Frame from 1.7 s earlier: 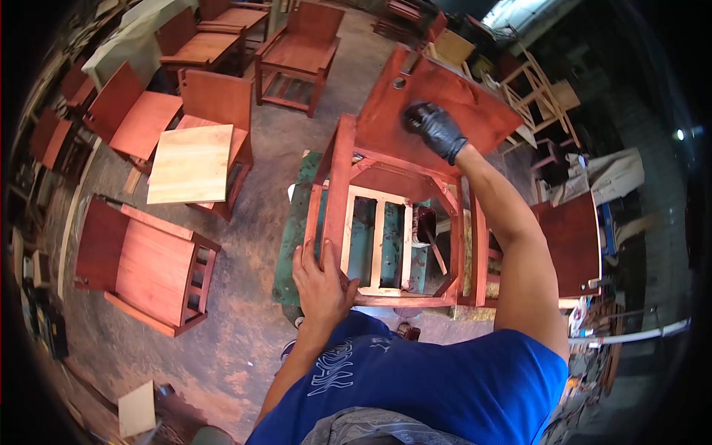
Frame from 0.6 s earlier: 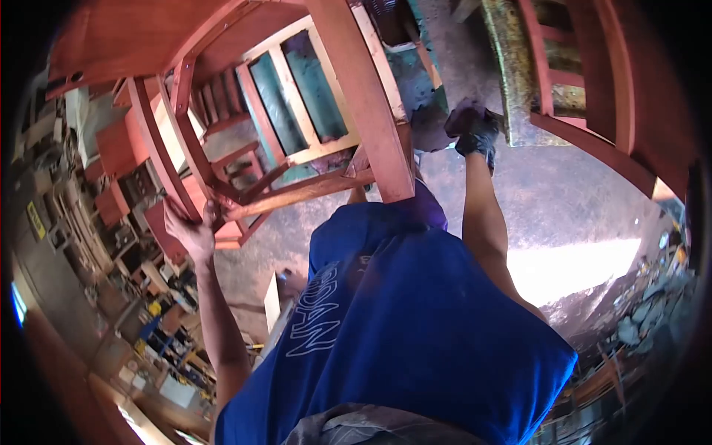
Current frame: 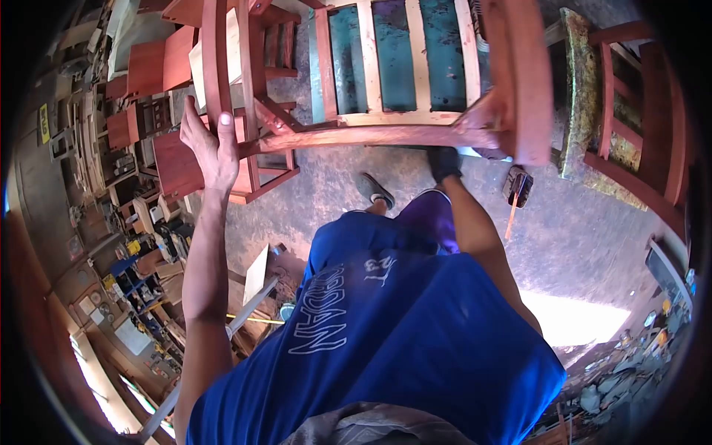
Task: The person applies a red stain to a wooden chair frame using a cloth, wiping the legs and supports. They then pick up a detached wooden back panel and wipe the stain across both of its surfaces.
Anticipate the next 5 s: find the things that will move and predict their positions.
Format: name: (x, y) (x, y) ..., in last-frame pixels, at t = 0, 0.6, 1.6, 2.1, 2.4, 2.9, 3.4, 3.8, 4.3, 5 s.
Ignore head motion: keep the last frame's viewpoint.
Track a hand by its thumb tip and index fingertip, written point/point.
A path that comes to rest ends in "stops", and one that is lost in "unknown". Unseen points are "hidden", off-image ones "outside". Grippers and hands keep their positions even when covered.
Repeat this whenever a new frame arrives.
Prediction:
pink-purple wiping cloth: hidden (417, 151) outside outside outside outside outside outside outside outside
left hand: (227, 115)/(189, 99) (204, 125)/(182, 104) (235, 116)/(183, 100) (236, 121)/(188, 100) (237, 122)/(192, 96) (235, 123)/(194, 94) (235, 122)/(195, 92) (231, 121)/(194, 94) (231, 123)/(192, 97) (244, 126)/(198, 95)
right hand: (429, 144)/(432, 140) (418, 161)/(425, 152) outside outside outside outside outside outside unknown

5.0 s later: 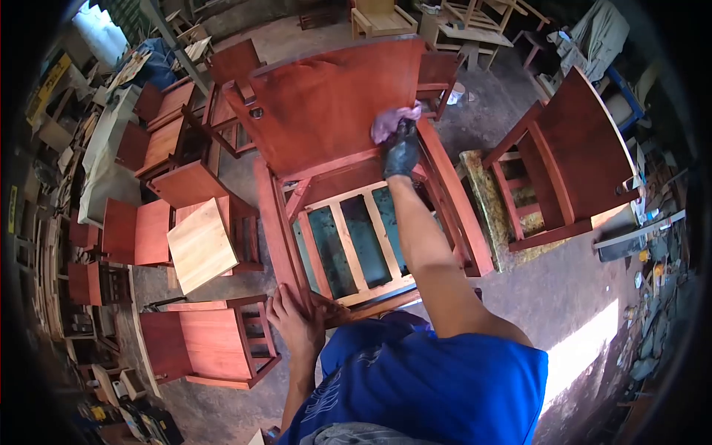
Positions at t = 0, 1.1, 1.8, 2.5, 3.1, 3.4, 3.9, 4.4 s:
pink-purple wiping cloth: (392, 121) (243, 95) (283, 137) (283, 164) (253, 126) (236, 141) (246, 130) (239, 106)
right hand: (398, 131)/(404, 116) (257, 103)/(254, 94) (291, 133)/(283, 125) (288, 162)/(278, 154) (257, 126)/(256, 115) (219, 128)/(217, 135) (251, 137)/(254, 130) (244, 107)/(248, 100)

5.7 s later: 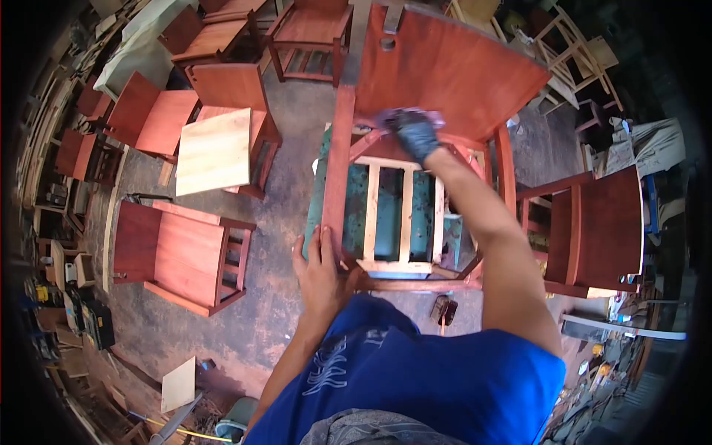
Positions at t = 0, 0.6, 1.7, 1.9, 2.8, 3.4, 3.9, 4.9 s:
pink-purple wiping cloth: (403, 118) (368, 123) (356, 130) (372, 153) (454, 281) (426, 309) (443, 338) (329, 287)
left hand: (359, 272)/(325, 230) (361, 270)/(328, 229) (358, 262)/(326, 233) (347, 265)/(324, 233) (355, 272)/(332, 238) (352, 258)/(323, 227) (355, 261)/(326, 228) (365, 271)/(335, 236)
right hand: (396, 127)/(391, 123) (369, 128)/(366, 124) (353, 131)/(351, 131) (344, 159)/(342, 155) (454, 285)/(452, 276) (433, 313)/(431, 308) (447, 339)/(440, 340) (336, 263)/(337, 258)

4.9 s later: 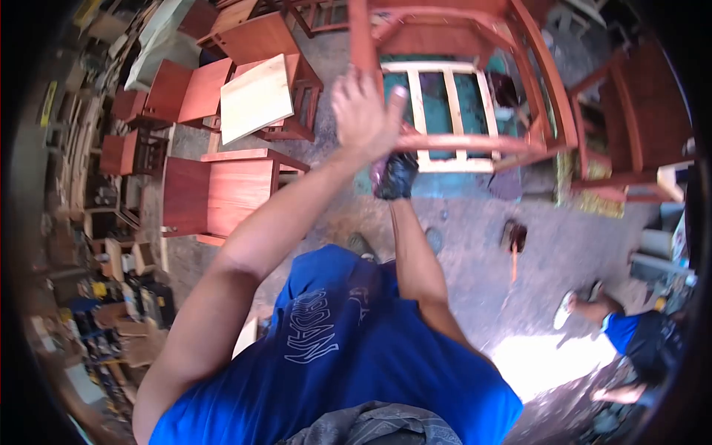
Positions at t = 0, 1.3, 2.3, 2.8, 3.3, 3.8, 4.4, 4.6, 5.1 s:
pink-purple wiping cloth: (380, 175) (325, 96) (354, 5) (367, 7) (337, 29) (296, 65) (428, 48) outside outside
left hand: (401, 93)/(364, 69) (252, 151)/(256, 151) (212, 141)/(213, 142) (221, 143)/(220, 142) (225, 123)/(225, 122) (237, 70)/(237, 63) outside outside outside
right hand: (384, 145)/(385, 142) (332, 80)/(330, 74) (344, 26)/(351, 21) (354, 34)/(359, 23) (361, 71)/(371, 71) (300, 74)/(303, 62) (434, 42)/(459, 44) outside outside

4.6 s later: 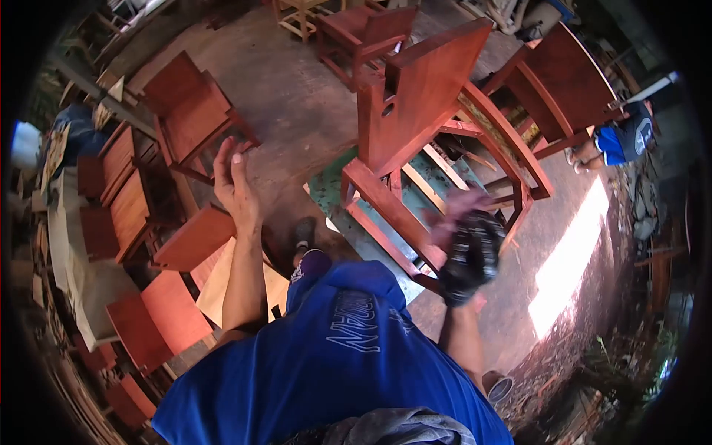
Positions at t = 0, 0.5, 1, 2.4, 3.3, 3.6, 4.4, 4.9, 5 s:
pink-purple wiping cloth: (456, 214) (346, 75) (454, 307) (432, 288) (397, 263) (417, 264) (360, 204) (329, 193) (326, 188)
left hand: (235, 156)/(231, 140) (226, 104)/(225, 94) (253, 65)/(255, 54) unknown
right hand: (458, 230)/(464, 216) (346, 82)/(342, 75) (496, 326)/(478, 322) (443, 298)/(445, 295) (397, 268)/(402, 268) (411, 263)/(413, 264) (356, 206)/(359, 203) (352, 199)/(357, 197) (346, 201)/(355, 202)

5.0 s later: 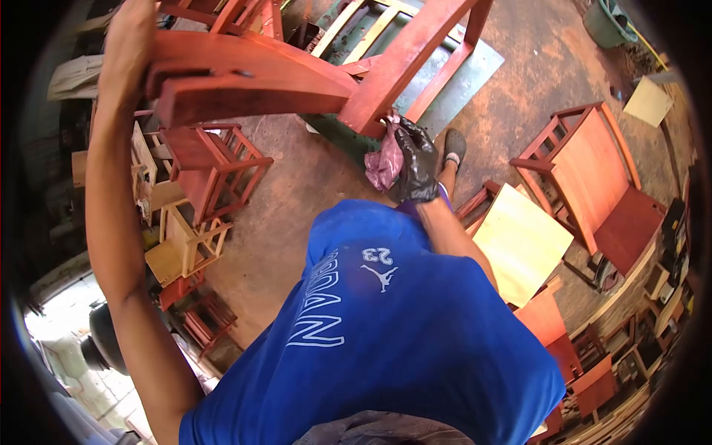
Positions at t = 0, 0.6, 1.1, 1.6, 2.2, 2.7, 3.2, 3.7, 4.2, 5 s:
pink-purple wiping cloth: (385, 159) (373, 72) (341, 120) (232, 191) (309, 161) (320, 127) (322, 118) (176, 104) (196, 108) (285, 92)
left hand: outside outside outside (103, 16)/(123, 0) (137, 9)/outside (124, 40)/(151, 7) (153, 21)/outside (197, 3)/outside (176, 3)/outside outside
right hand: (397, 130)/(397, 119) (363, 61)/(380, 76) (329, 118)/(342, 110) (236, 178)/(209, 176) (316, 160)/(309, 143) (318, 120)/(325, 117) (348, 121)/(347, 111) (188, 113)/(192, 113) (211, 102)/(210, 106) (301, 96)/(302, 96)

